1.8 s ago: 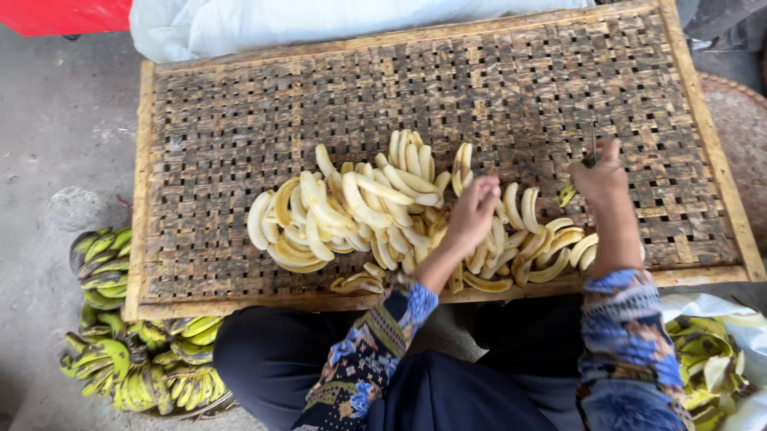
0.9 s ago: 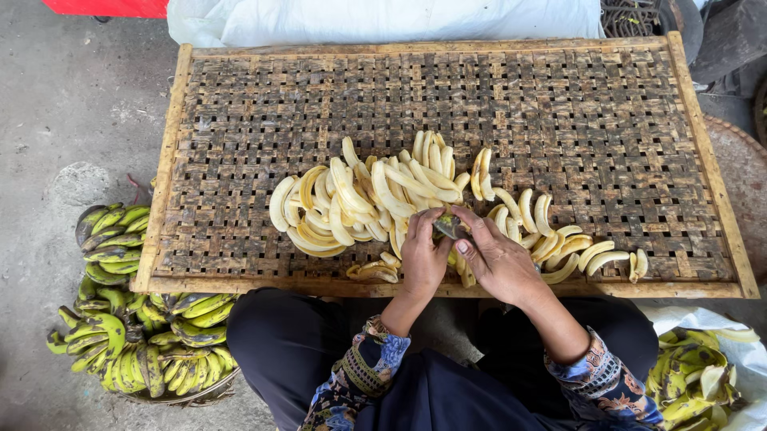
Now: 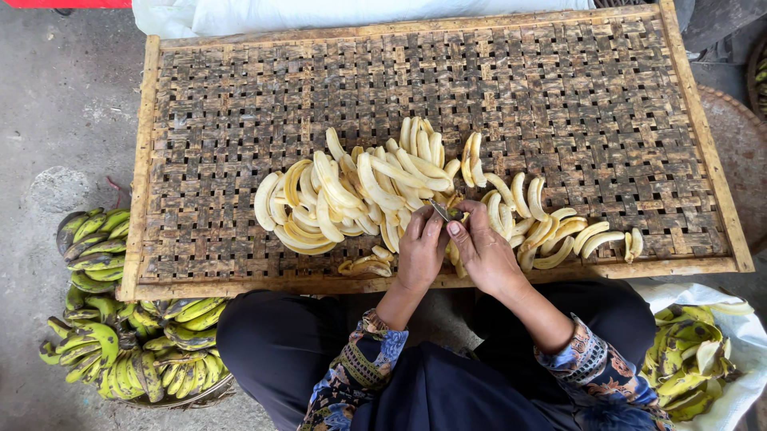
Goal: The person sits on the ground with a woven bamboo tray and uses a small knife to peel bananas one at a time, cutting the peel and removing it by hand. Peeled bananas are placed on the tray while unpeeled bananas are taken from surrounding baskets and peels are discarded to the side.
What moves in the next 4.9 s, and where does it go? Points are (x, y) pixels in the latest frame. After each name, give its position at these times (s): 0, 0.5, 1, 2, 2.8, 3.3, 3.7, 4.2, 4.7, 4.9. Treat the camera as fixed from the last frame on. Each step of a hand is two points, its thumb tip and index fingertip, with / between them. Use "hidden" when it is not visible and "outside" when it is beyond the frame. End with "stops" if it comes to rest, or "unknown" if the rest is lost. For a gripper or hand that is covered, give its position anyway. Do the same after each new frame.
small knife: (443, 214) (474, 231) (509, 224) (660, 347) (534, 257) (419, 285) (426, 287) (457, 254) (515, 218) (598, 205)
banana: (446, 220) (447, 224) (419, 227) (448, 248) (431, 243) (419, 238) (421, 239) (449, 246) (456, 256) (462, 262)
strip of banana peel: hidden hidden hidden hidden hidden hidden hidden (453, 264) (498, 234) (570, 199)
left hand: (446, 228)/(443, 206) (448, 227)/(445, 208) (391, 205)/(403, 187) (428, 221)/(446, 217) (404, 218)/(419, 200) (387, 219)/(404, 192) (390, 223)/(407, 193) (439, 217)/(462, 207) (450, 226)/(475, 220) (462, 230)/(484, 227)
right hand: (451, 225)/(462, 208) (473, 205)/(464, 219) (518, 195)/(485, 205) (712, 328)/(680, 320) (504, 290)/(535, 264) (440, 310)/(453, 295) (443, 307)/(456, 269) (484, 283)/(474, 260) (535, 248)/(533, 226) (602, 234)/(604, 208)

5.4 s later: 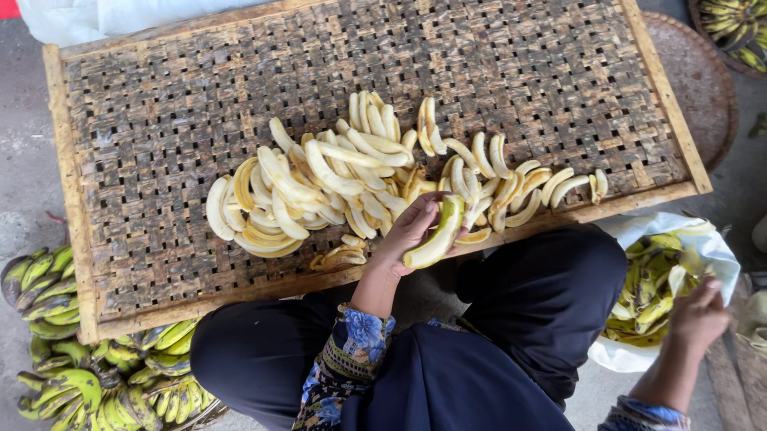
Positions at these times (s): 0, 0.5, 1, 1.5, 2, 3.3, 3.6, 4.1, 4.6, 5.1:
small knife: (533, 180) (514, 202) (496, 222) (500, 198) (491, 191) hidden (394, 276) (393, 271) (395, 259) (400, 234)
banana: (440, 235) (445, 235) (464, 241) (453, 242) (452, 228) (393, 226) (374, 232) (382, 236) (406, 247) (418, 255)
strip of banana peel: (692, 263) (693, 274) (684, 277) (684, 277) (684, 277) hidden hidden hidden hidden hidden
left hand: (429, 203)/(446, 195) (448, 213)/(457, 207) (448, 219)/(458, 208) (434, 220)/(444, 202) (431, 216)/(436, 195) (355, 200)/(370, 187) (326, 213)/(345, 197) (342, 210)/(358, 198) (370, 209)/(390, 202) (390, 213)/(407, 216)
right hand: (715, 276)/(721, 272) (721, 272)/(700, 274) (488, 243)/(505, 227) (467, 220)/(465, 219) (464, 214)/(466, 209) (549, 268)/(545, 236) (415, 296)/(413, 257) (415, 287)/(412, 254) (421, 275)/(423, 241) (431, 252)/(431, 223)

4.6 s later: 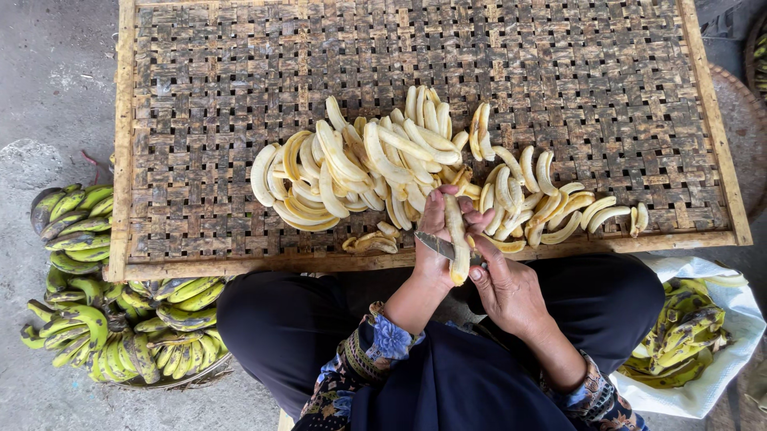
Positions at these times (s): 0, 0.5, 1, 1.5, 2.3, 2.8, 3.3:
small knife: (446, 249) (454, 226) (460, 212) (495, 196) (750, 309) (738, 307) (747, 310)
banana: (457, 239) (467, 250) (470, 251) (486, 237) (521, 153) (501, 162) (501, 162)
left hand: (431, 195)/(451, 193) (449, 203)/(465, 210) (462, 201)/(472, 208) (475, 191)/(509, 185) (518, 155)/(512, 128) (507, 118)/(499, 106) (321, 61)/(324, 39)
right hand: (470, 269)/(478, 236) (482, 248)/(488, 220) (485, 235)/(491, 207) (514, 226)/(541, 180) (738, 339)/outside (728, 333)/outside (721, 330)/outside

